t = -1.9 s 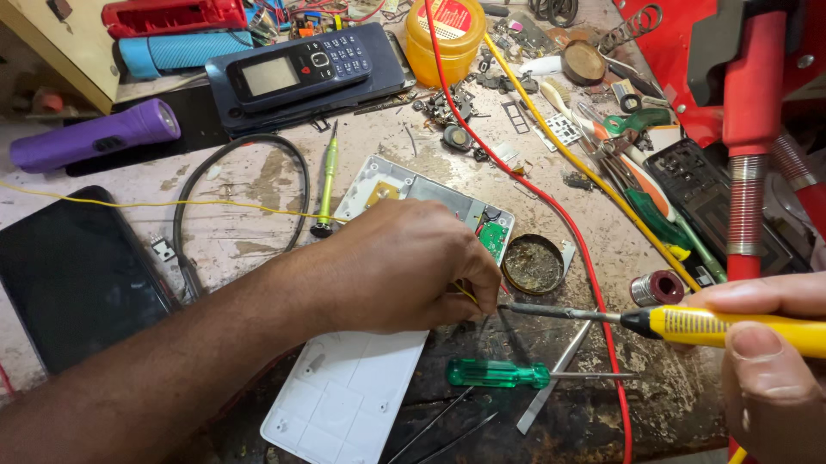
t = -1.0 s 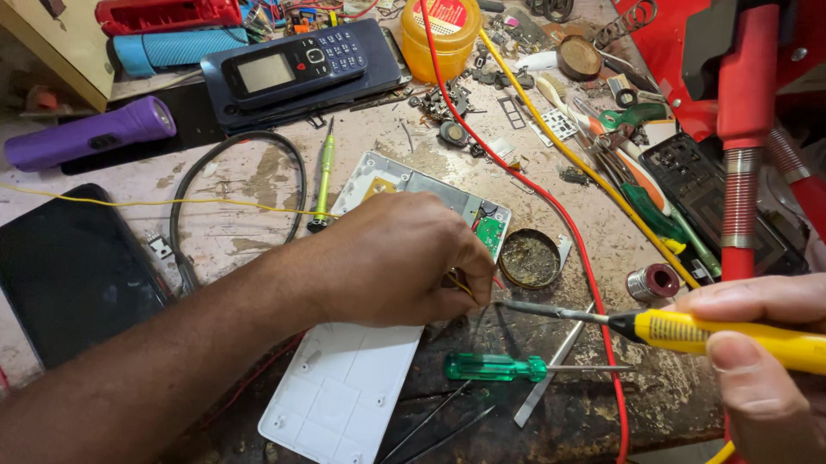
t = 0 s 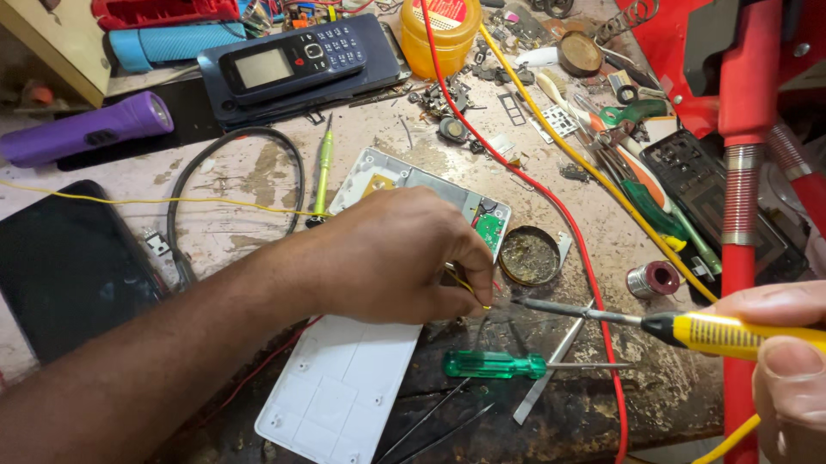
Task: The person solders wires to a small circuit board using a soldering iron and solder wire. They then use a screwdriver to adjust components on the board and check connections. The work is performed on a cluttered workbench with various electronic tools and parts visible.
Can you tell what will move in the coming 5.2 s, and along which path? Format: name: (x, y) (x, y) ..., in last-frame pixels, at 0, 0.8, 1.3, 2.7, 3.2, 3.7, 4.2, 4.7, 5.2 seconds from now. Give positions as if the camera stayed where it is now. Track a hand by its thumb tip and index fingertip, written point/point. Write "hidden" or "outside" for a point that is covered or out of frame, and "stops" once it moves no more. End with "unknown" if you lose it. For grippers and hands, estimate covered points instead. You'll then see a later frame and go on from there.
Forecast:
yellow soldering iron: (742, 338) (765, 296) (777, 296) (776, 290) (787, 302) (748, 333) (722, 328) (723, 326) (731, 330)
thin yellow wire: (219, 200) (233, 206) (283, 189) (305, 188) (290, 195) (265, 207) (252, 211) (255, 209) (261, 208)
left hand: (468, 308)/(484, 302) (491, 255)/(508, 242) (513, 242)/(516, 238) (527, 256)/(522, 249) (533, 277)/(530, 265) (496, 297)/(486, 294) (479, 300)/(473, 299) (481, 302)/(476, 300) (486, 307)/(479, 299)
right hand: (761, 327)/(732, 307) (799, 302)/(779, 288) (787, 288)/(782, 269) (771, 280)/(772, 265) (823, 309)/(782, 300) (785, 336)/(760, 326) (748, 329)/(735, 303) (742, 318)/(732, 302) (749, 322)/(742, 302)

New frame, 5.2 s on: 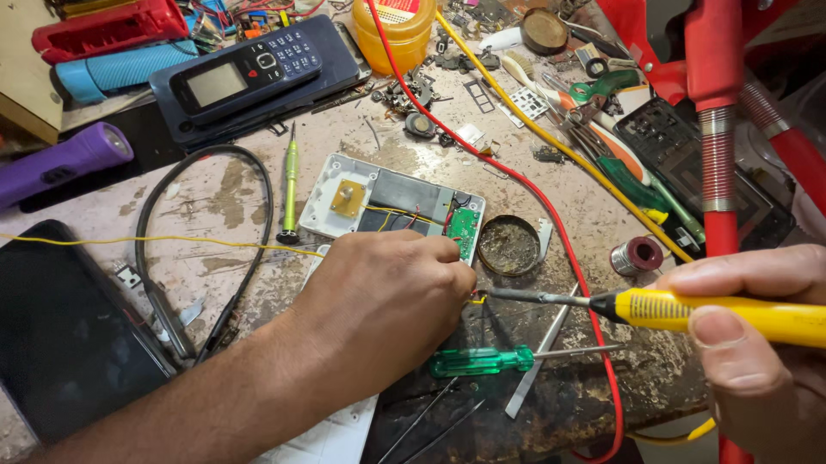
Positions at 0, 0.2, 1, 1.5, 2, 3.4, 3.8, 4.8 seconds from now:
yellow soldering iron: (697, 312) (697, 311) (695, 321) (702, 318) (805, 230) (463, 173) (392, 195) hidden
thin yellow wire: (200, 238) (200, 238) (202, 239) (201, 240) (172, 253) outside outside outside
left hand: (450, 312)/(442, 304) (449, 311)/(440, 303) (453, 307)/(442, 303) (455, 309)/(444, 302) (460, 217)/(452, 213) (368, 142)/(392, 148) (194, 145)/(225, 102) outside
right hand: (713, 303)/(708, 281) (712, 312)/(709, 286) (712, 324)/(706, 295) (747, 330)/(719, 306) outside/(818, 234) (396, 155)/(382, 102) (303, 205)/(304, 182) unknown

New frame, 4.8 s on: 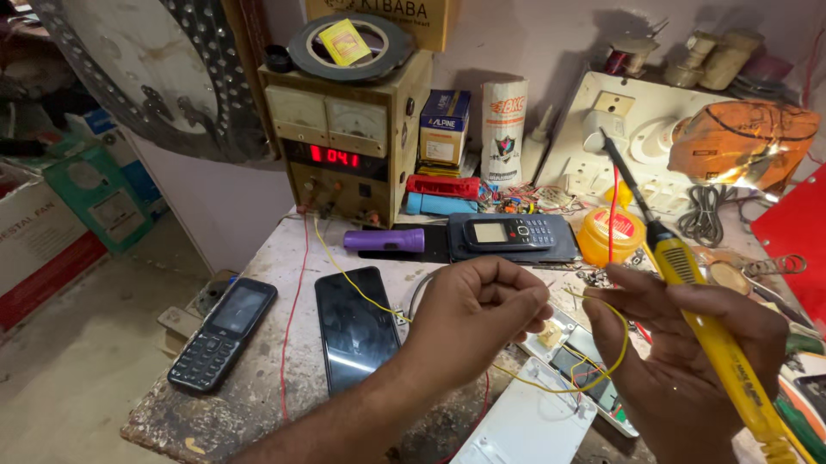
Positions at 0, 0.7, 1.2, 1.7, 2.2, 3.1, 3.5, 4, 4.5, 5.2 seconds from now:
yellow soldering iron: (697, 303) (698, 298) (697, 297) (717, 334) (765, 363) (777, 346) outside outside outside outside
thin yellow wire: (497, 366) (503, 377) (503, 378) (474, 336) (514, 324) (530, 323) (490, 316) (507, 316) (509, 320) (499, 321)
left hand: (539, 295)/(539, 295) (544, 308)/(545, 307) (547, 313)/(549, 312) (632, 340)/(616, 330) (650, 320)/(637, 316) (702, 368)/(694, 363) (664, 356)/(660, 352) (671, 358)/(672, 352) (673, 357)/(664, 354) (666, 357)/(655, 351)
right hand: (598, 313)/(690, 287) (588, 312)/(693, 276) (587, 315)/(687, 281) (634, 346)/(710, 319) (692, 359)/(754, 331) (720, 375)/(763, 320) (822, 372)/outside outside outside outside

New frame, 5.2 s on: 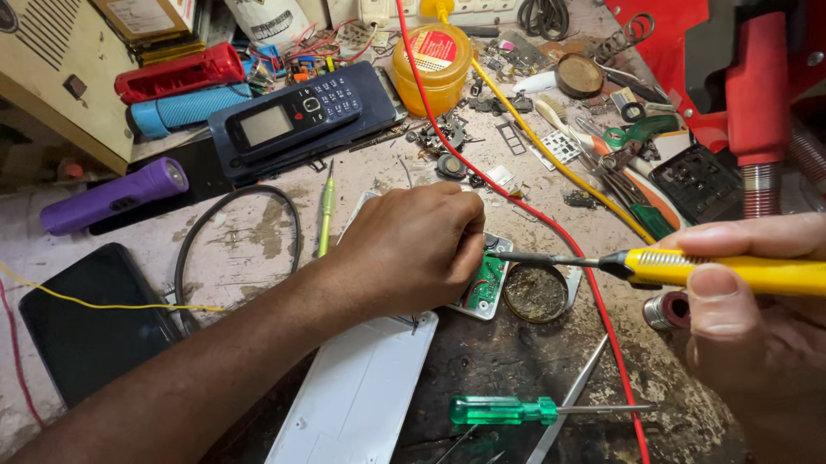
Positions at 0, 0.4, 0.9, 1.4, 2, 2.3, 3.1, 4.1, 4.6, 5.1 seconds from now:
yellow soldering iron: (703, 269) (688, 279) (678, 286) (673, 300) (687, 289) (679, 292) (711, 292) (783, 263) (777, 259) (765, 251)
thin yellow wire: (194, 308) (191, 308) (192, 308) (191, 308) (193, 309) (193, 308) (195, 309) (221, 318) stops
thin red wire: (31, 406) (31, 406) (31, 406) (31, 406) (31, 406) (31, 406) (31, 406) (31, 406) (31, 406) (43, 418)
left hand: (473, 243)/(462, 238) (469, 242)/(458, 238) (468, 245)/(457, 240) (465, 246)/(457, 240) (464, 246)/(455, 240) (464, 247)/(455, 241) (464, 247)/(456, 243) (489, 268)/(505, 272) (482, 299)/(468, 300) (485, 292)/(470, 287)
right hand: (702, 262)/(701, 253) (687, 282)/(689, 262) (669, 291)/(684, 263) (660, 316)/(679, 266) (682, 292)/(688, 260) (669, 300)/(681, 270) (719, 308)/(717, 268) (821, 267)/(773, 240) (824, 270)/(780, 255) outside/(772, 256)

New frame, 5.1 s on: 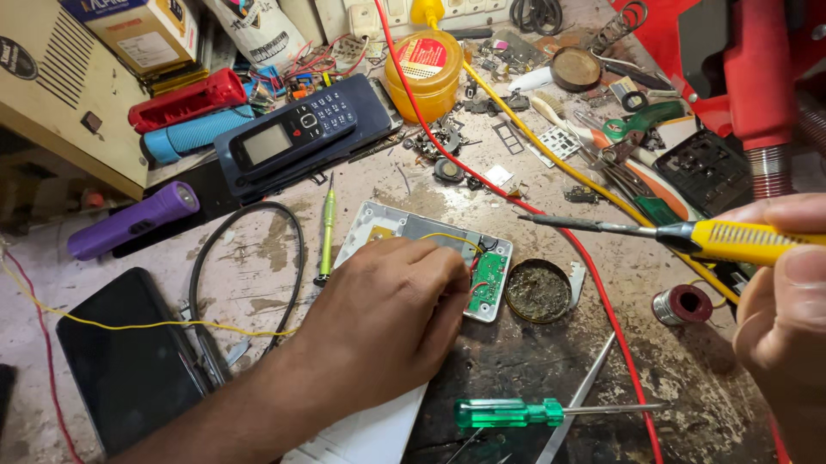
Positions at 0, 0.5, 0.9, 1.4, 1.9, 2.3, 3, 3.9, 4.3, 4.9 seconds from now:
yellow soldering iron: (755, 242) (733, 261) (714, 291) (696, 313) (673, 328) (658, 357) (726, 304) outside (674, 34) (674, 34)
thin red wire: (65, 432) (67, 439) (69, 435) (68, 440) (64, 451) (54, 463) (48, 457) outside stops
left hand: (464, 298)/(449, 293) (475, 286)/(466, 283) (468, 285)/(462, 283) (467, 289)/(453, 289) (457, 289)/(443, 289) (450, 291)/(435, 295) (456, 294)/(437, 297) (399, 295)/(403, 288) (305, 210)/(319, 189) (255, 332)/(259, 307)
right hand: (817, 264)/(766, 246) (789, 276)/(751, 255) (762, 298)/(739, 277) (719, 320)/(708, 294) (687, 335)/(682, 291) (670, 378)/(670, 328) (761, 322)/(747, 289) outside (607, 133)/(680, 61) (508, 219)/(513, 199)

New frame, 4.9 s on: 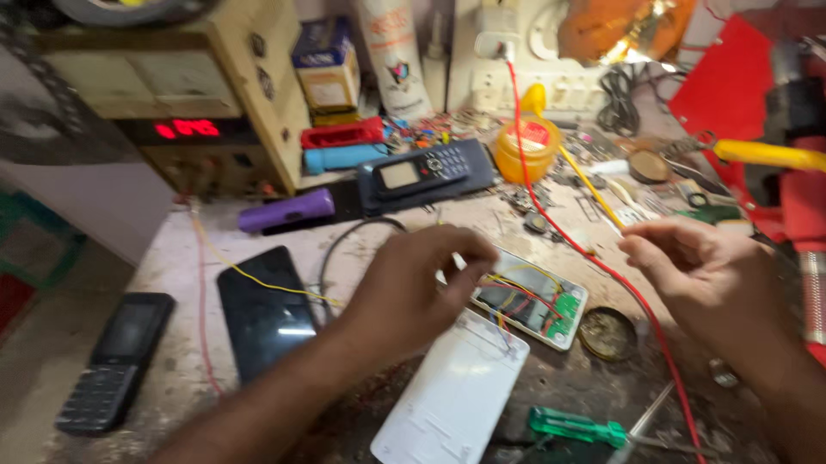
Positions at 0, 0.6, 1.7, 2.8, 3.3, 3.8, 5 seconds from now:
power supply knob: (174, 171) (174, 171) (157, 162) (133, 169) (130, 170) (133, 169) (145, 166)
left hand: (487, 268)/(490, 255) (478, 277)/(481, 264) (179, 138)/(156, 145) (142, 164)/(132, 172) (143, 165)/(134, 173) (142, 166)/(133, 172) (139, 154)/(104, 180)
right hand: (631, 245)/(630, 236) (646, 243)/(644, 225) (636, 261)/(637, 248) (632, 254)/(634, 245) (629, 255)/(633, 246) (633, 253)/(634, 244) (640, 254)/(644, 237)

